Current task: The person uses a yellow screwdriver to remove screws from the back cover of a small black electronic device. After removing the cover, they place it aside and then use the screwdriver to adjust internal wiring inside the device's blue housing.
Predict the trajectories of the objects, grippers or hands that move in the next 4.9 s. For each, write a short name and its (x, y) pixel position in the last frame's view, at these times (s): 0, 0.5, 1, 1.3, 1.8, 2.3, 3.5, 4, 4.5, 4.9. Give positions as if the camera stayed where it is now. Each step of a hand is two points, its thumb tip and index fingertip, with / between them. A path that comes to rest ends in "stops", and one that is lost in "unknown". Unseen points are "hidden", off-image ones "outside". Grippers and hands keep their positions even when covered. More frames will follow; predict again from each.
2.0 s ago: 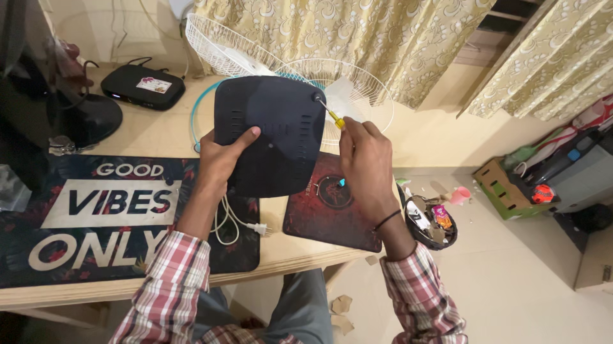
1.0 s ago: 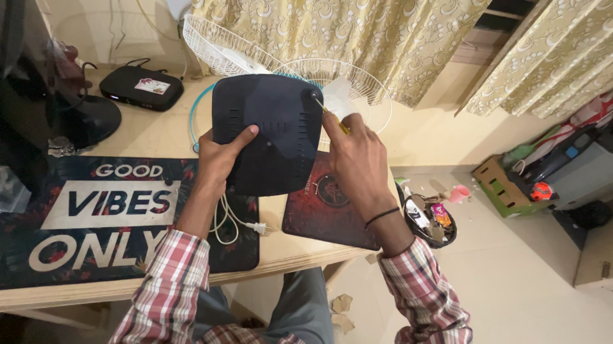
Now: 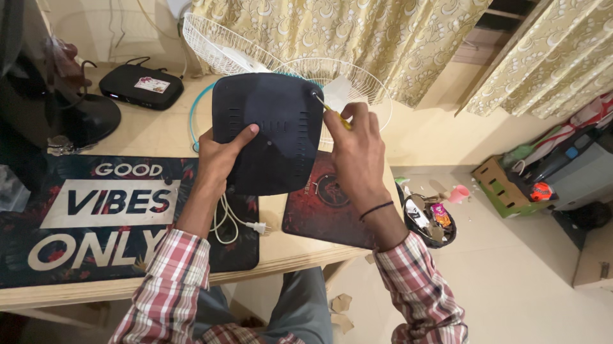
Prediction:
yellow screwdriver: (342, 121) (334, 117) (330, 110) (326, 107) (343, 115) (338, 116) (334, 118) (338, 117) (337, 115) (332, 116)
right hand: (341, 132)/(328, 113) (331, 122)/(337, 113) (337, 120)/(332, 107) (336, 123)/(331, 110) (355, 133)/(352, 104) (345, 127)/(350, 120) (343, 146)/(336, 130) (349, 135)/(351, 119) (350, 138)/(346, 120) (340, 142)/(335, 131)

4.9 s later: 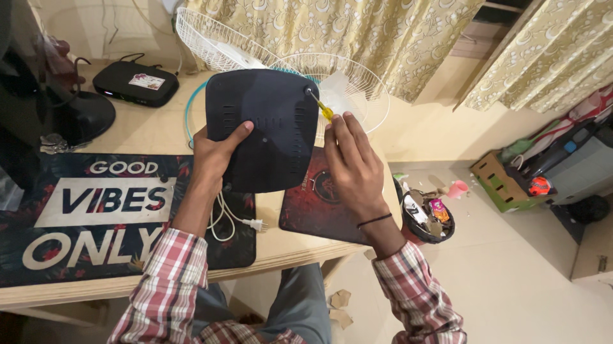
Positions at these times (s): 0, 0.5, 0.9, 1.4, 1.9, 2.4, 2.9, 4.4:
table fan with black-bottomed blue base: (262, 128) (261, 128) (257, 125) (257, 128) (257, 132) (259, 133) (260, 134) (274, 138)
yellow screwdriver: (328, 113) (331, 116) (371, 152) (340, 194) (339, 205) stops
small black rubber foot: (307, 91) (307, 91) (307, 91) (307, 91) (307, 91) (309, 98) (307, 97) (343, 135)
left hand: (250, 127)/(243, 122) (250, 126)/(242, 121) (245, 124)/(239, 118) (245, 128)/(238, 122) (246, 132)/(237, 123) (248, 133)/(241, 126) (250, 134)/(242, 125) (262, 139)/(253, 132)
right hand: (336, 139)/(331, 128) (341, 144)/(337, 127) (375, 168)/(382, 159) (348, 206)/(349, 204) (348, 167)/(353, 160) (301, 99)/(311, 85) (306, 100)/(313, 92) (346, 136)/(351, 134)

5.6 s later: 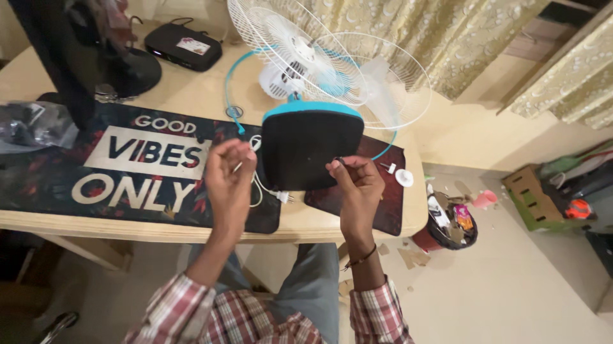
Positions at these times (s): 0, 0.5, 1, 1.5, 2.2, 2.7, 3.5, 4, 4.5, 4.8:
small silver screw: hidden (309, 134) (313, 143) (312, 144) (311, 145) (189, 155) hidden hidden hidden hidden
small black rubber foot: (338, 161) (306, 137) (313, 143) (317, 142) (335, 141) (260, 167) hidden hidden hidden hidden
left hand: (252, 156)/(238, 143) (295, 144)/(304, 135) (302, 148)/(310, 140) (307, 144)/(315, 139) (305, 145)/(309, 138) (188, 157)/(181, 146) (170, 144)/(168, 126) (177, 150)/(174, 133) (188, 142)/(186, 136) (262, 153)/(243, 124)
right hand: (337, 163)/(342, 161) (305, 145)/(310, 138) (318, 148)/(326, 128) (318, 152)/(323, 140) (336, 147)/(341, 137) (257, 173)/(260, 162) (191, 157)/(193, 150) (195, 158)/(194, 147) (225, 193)/(224, 183) (313, 196)/(310, 188)

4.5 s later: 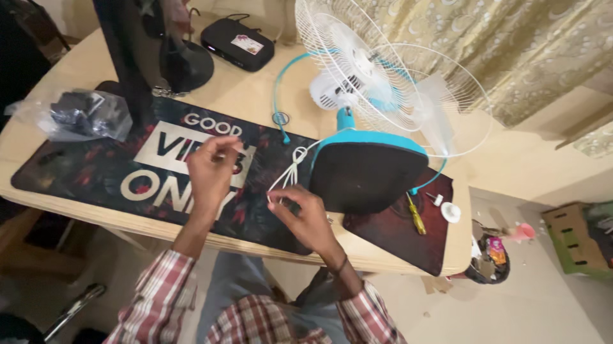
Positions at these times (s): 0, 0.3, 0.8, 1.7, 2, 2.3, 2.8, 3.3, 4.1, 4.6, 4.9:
table fan with black-bottomed blue base: (368, 165) (368, 165) (369, 167) (382, 103) (368, 91) (365, 83) (362, 83) (382, 88) (388, 68) stops
yellow screwdriver: (415, 214) (415, 214) (415, 214) (415, 214) (418, 214) (416, 211) (413, 207) (426, 185) (367, 171) (366, 165) (368, 166)
left hand: (238, 146)/(236, 139) (314, 170)/(298, 137) (340, 187)/(331, 165) (343, 112)/(340, 101) (327, 99)/(327, 93) (324, 94)/(326, 90) (323, 95)/(332, 100) (340, 95)/(354, 97) (346, 83)/(348, 81) (351, 85)/(352, 83) (351, 85)/(351, 84)
right hand: (271, 206)/(271, 195) (360, 220)/(356, 211) (394, 225)/(389, 221) (380, 231)/(375, 224) (421, 224)/(439, 213) (414, 224)/(424, 217) (415, 222)/(421, 214) (433, 203)/(430, 195) (375, 188)/(382, 174) (372, 180)/(378, 168) (374, 180)/(379, 169)

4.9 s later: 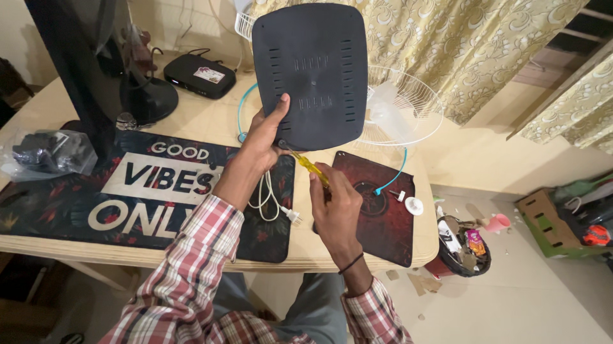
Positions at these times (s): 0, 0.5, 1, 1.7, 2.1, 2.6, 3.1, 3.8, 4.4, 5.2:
table fan with black-bottomed blue base: (311, 78) (313, 81) (315, 83) (316, 86) (314, 86) (314, 85) (317, 86) (317, 87) (321, 92) (328, 92)
left hand: (285, 97)/(291, 97) (288, 98)/(293, 98) (289, 102)/(294, 102) (291, 106)/(297, 104) (289, 106)/(296, 104) (290, 104)/(295, 102) (294, 104)/(298, 103) (295, 107)/(299, 105) (300, 112)/(304, 108) (305, 114)/(308, 107)
right hand: (313, 175)/(317, 165) (309, 175)/(315, 171) (309, 175)/(316, 174) (298, 180)/(309, 172) (317, 186)/(310, 159) (322, 180)/(324, 169) (318, 184)/(320, 175) (309, 183)/(318, 176) (305, 180)/(317, 189) (323, 182)/(321, 163)

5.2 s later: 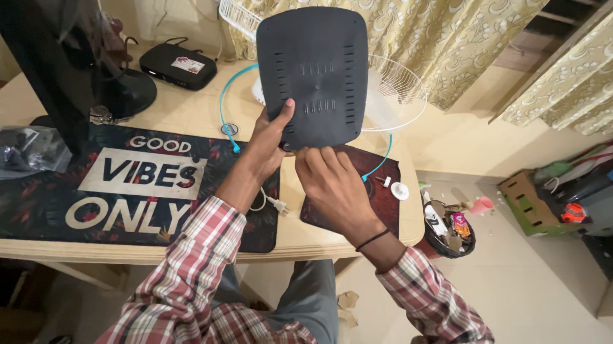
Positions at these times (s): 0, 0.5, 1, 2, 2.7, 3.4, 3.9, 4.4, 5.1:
yellow screwdriver: (296, 153) (308, 160) (309, 165) (304, 160) (307, 167) (306, 158) (295, 155) stops
right hand: (311, 172)/(307, 152) (322, 181)/(316, 158) (312, 172)/(312, 166) (305, 168)/(310, 161) (312, 177)/(307, 154) (304, 161)/(315, 168) (307, 176)/(305, 152) (312, 175)/(301, 158) (308, 165)/(302, 153)

